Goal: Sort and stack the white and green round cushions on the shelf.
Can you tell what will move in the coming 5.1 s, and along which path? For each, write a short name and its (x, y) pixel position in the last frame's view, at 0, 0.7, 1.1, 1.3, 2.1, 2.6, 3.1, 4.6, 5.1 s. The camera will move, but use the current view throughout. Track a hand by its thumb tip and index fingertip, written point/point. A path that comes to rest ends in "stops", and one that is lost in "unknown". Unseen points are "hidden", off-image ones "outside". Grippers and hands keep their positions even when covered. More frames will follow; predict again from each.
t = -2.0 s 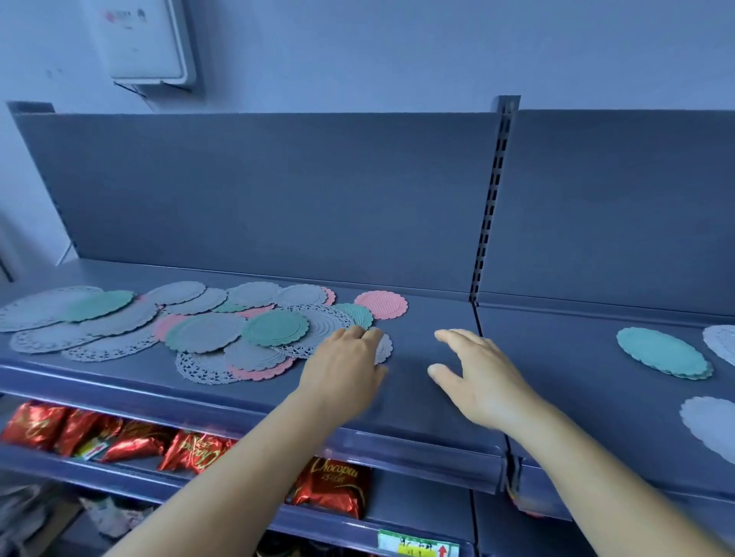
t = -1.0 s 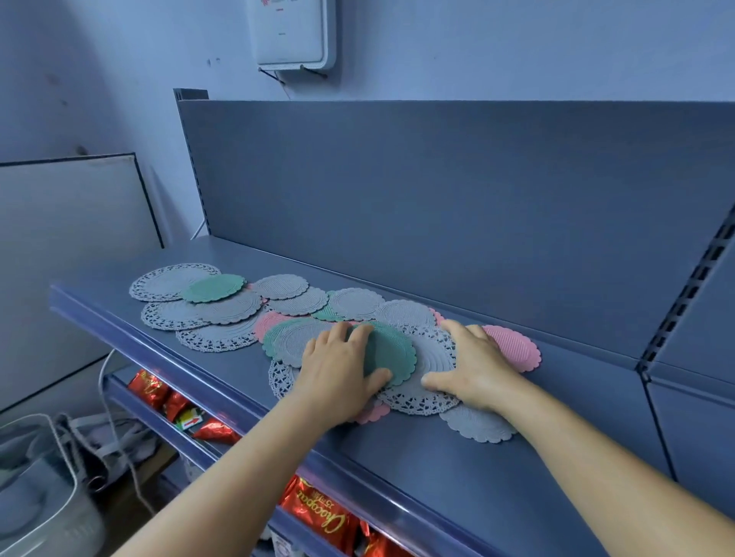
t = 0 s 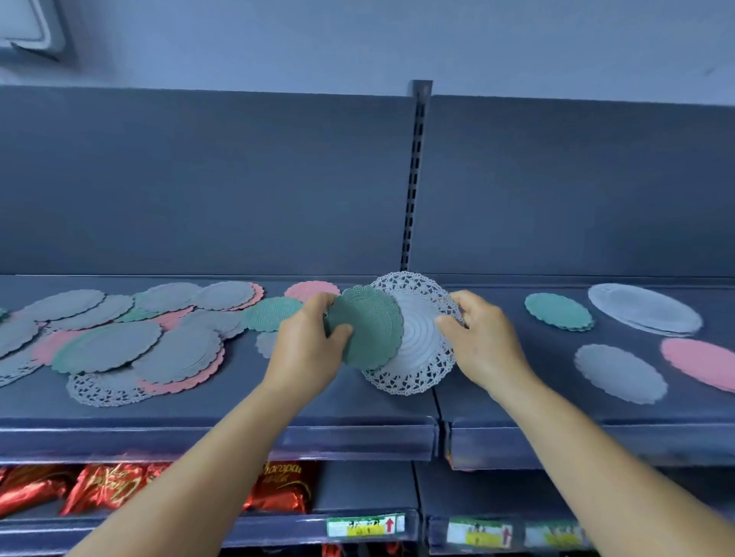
green scalloped round cushion: (364, 327) (597, 304) (619, 301) (615, 304) (563, 305) (551, 303) stops
white lace round cushion: (410, 333) (638, 307) (654, 287) (643, 303) (657, 301) stops
green scalloped round cushion: (272, 314) (272, 314) (272, 314) (272, 314) (272, 314) (272, 314) (272, 314) (281, 301) (418, 308)
pink scalloped round cushion: (311, 292) (311, 292) (311, 292) (311, 292) (311, 292) (311, 292) (311, 292) (338, 286) (464, 303)
left hand: (343, 321)/(341, 305) (567, 297)/(568, 284) (590, 293)/(587, 280) (588, 297)/(585, 285) (546, 297)/(528, 287) (517, 294)/(496, 269) (366, 308)/(352, 282) (281, 278)/(288, 269) (407, 287)/(412, 287)
right hand: (443, 316)/(432, 311) (684, 297)/(669, 289) (698, 280)/(684, 278) (678, 298)/(680, 300) (579, 301)/(564, 289) (532, 296)/(520, 266) (388, 306)/(383, 279) (359, 278)/(354, 276) (488, 296)/(476, 291)

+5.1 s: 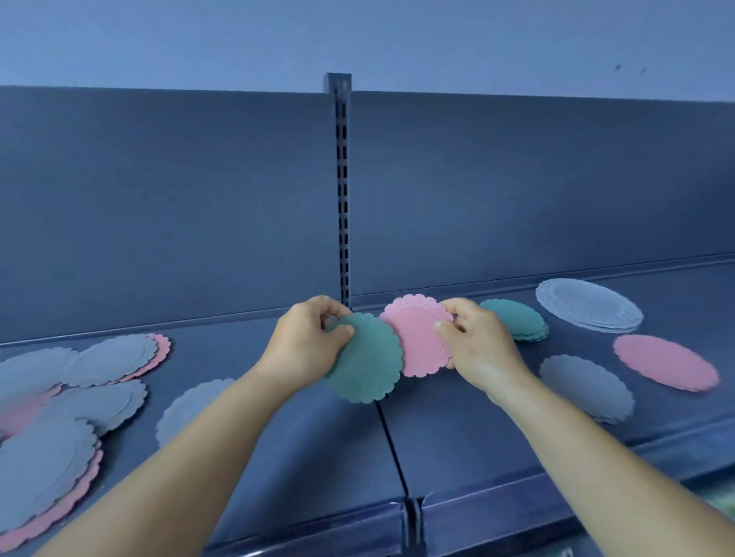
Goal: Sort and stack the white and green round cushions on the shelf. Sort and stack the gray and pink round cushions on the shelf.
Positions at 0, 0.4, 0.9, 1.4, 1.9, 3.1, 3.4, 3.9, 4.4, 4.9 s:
green scalloped round cushion: (363, 357) (521, 339) (552, 338) (584, 337) (513, 307) (503, 314) stops
pink scalloped round cushion: (417, 335) (570, 310) (640, 324) (686, 356) stops
gray scalloped round cushion: outside outside outside outside outside outside outside outside outside (56, 427)
gray scalloped round cushion: (37, 471) (37, 471) (37, 471) (37, 471) (37, 471) (37, 471) (37, 471) (37, 471) (44, 476) (141, 438)
left hand: (348, 325)/(354, 324) (504, 308)/(508, 308) (539, 309)/(536, 309) (571, 307)/(570, 308) (495, 301)/(487, 285) (235, 414)/(225, 368) (98, 480)/(90, 419) outside outside outside
right hand: (442, 322)/(428, 317) (581, 300)/(563, 292) (651, 301)/(619, 292) (644, 326)/(638, 305) (533, 295)/(525, 279) (269, 404)/(276, 354) (150, 456)/(168, 392) (14, 467)/(41, 396) (38, 464)/(62, 399) (160, 397)/(156, 390)

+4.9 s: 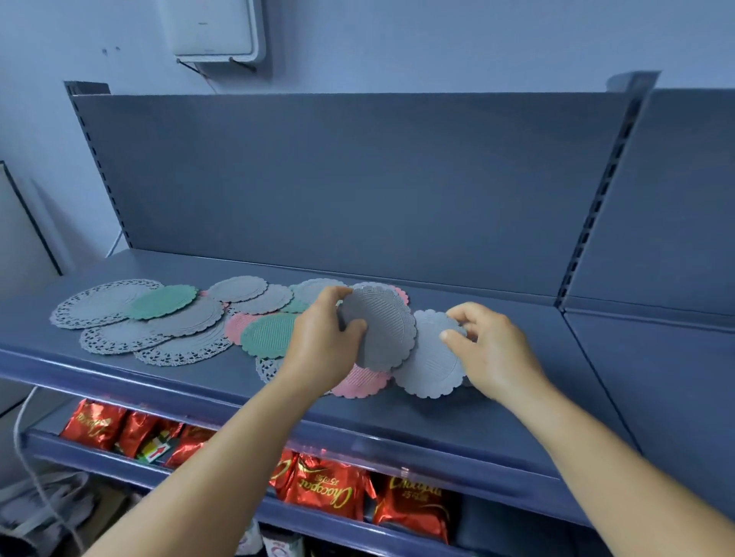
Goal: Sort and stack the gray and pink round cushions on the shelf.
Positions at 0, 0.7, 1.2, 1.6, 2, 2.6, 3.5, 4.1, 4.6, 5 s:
gray scalloped round cushion: (377, 327) outside outside outside outside stops
gray scalloped round cushion: (430, 354) outside outside hidden hidden hidden hidden hidden hidden hidden
gray scalloped round cushion: (358, 324) (358, 324) (358, 324) (358, 324) (358, 324) (358, 324) (387, 330) (420, 355) (611, 349) outside
gray scalloped round cushion: (457, 356) (457, 356) (457, 356) (457, 356) (457, 356) (457, 356) (456, 368) (485, 374) (706, 376) outside
left hand: (357, 315)/(352, 285) (688, 351)/(696, 331) outside outside outside (534, 355)/(514, 324) (394, 334)/(377, 306) (409, 322)/(426, 301) (582, 314)/(590, 320) outside
right hand: (444, 329)/(440, 324) outside outside outside outside (562, 355)/(552, 316) (438, 357)/(452, 318) (502, 350)/(496, 347) outside outside

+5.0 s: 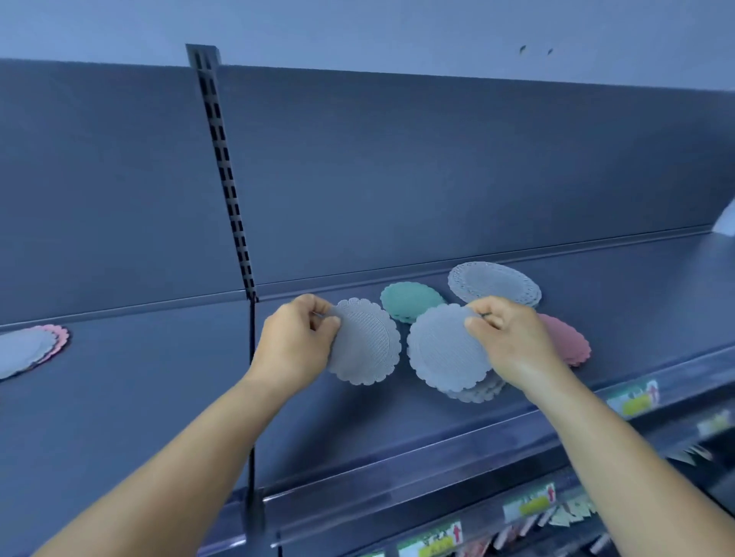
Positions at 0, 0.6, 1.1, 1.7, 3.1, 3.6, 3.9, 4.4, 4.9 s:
gray scalloped round cushion: (362, 341) (458, 350) (456, 360) stops
gray scalloped round cushion: (450, 347) (473, 384) hidden hidden hidden hidden hidden hidden hidden
pink scalloped round cushion: outside outside outside outside outside outside (138, 431) (455, 331) (537, 311)
pink scalloped round cushion: outside outside outside outside outside (150, 396) (283, 376) (506, 317) (546, 340)
left hand: (331, 315)/(336, 319) (435, 329)/(435, 331) (431, 340)/(414, 335) (110, 406)/(104, 371) outside outside (164, 377)/(167, 370) (428, 305)/(428, 302) (508, 292)/(503, 291)
right hand: (469, 317)/(458, 314) (493, 325)/(480, 315) (457, 352)/(448, 323) (128, 408)/(138, 357) outside (143, 384)/(134, 379) (297, 366)/(285, 358) (540, 302)/(522, 289) (557, 324)/(558, 310)

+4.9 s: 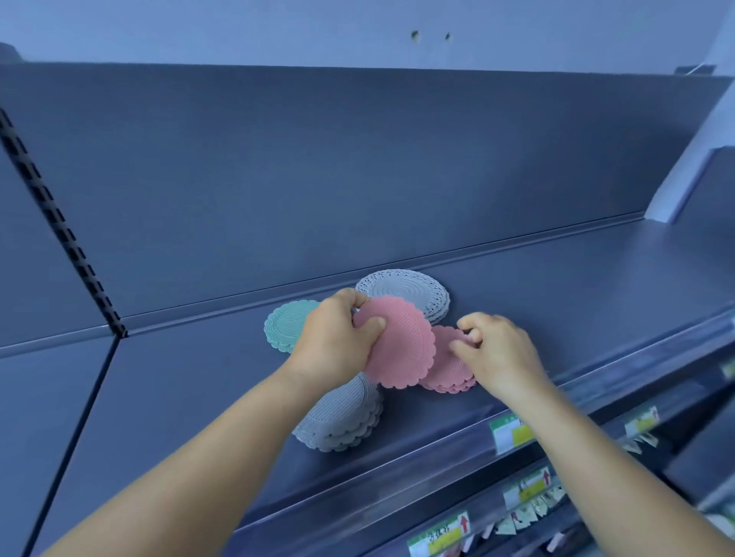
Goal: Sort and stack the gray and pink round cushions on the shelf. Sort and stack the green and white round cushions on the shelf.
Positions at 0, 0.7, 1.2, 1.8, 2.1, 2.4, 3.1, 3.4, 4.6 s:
pink scalloped round cushion: (394, 341) (446, 355) (424, 370) stops
gray scalloped round cushion: outside outside outside outside outside outside outside outside (200, 420)
left hand: (382, 314)/(377, 313) (424, 340)/(405, 329) (274, 376)/(268, 348) outside outside outside outside outside (57, 401)/(48, 395)
right hand: (452, 342)/(456, 324) (456, 339)/(456, 320) (296, 362)/(306, 316) outside outside outside outside outside (216, 393)/(209, 389)

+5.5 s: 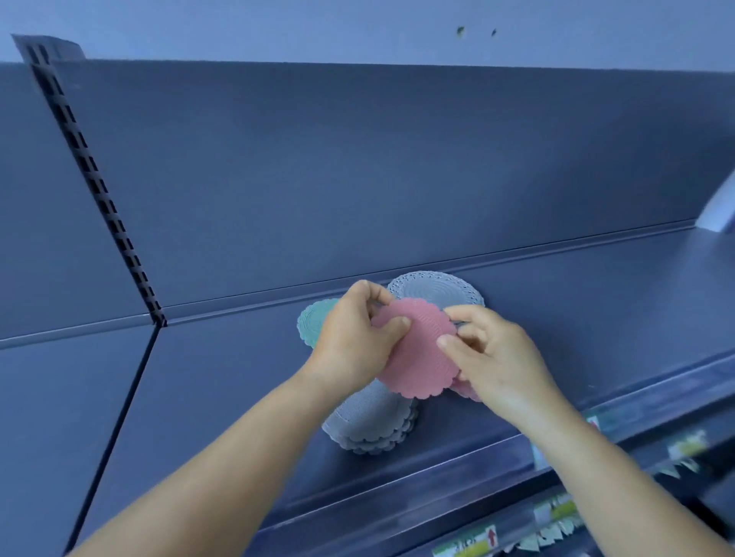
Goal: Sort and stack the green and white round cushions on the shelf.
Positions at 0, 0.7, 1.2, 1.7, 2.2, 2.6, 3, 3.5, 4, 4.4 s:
pink scalloped round cushion: (415, 348) (476, 364) stops
green scalloped round cushion: outside outside outside outside outside outside outside outside outside (109, 465)
white lace round cushion: outside outside outside outside outside outside outside outside outside (222, 466)
left hand: (405, 315)/(394, 306) (454, 346)/(433, 343) (247, 388)/(244, 355) outside outside outside outside outside outside (98, 420)/(88, 412)
right hand: (436, 337)/(433, 317) (488, 342)/(479, 328) (276, 387)/(279, 340) outside outside outside outside outside outside (274, 419)/(276, 390)

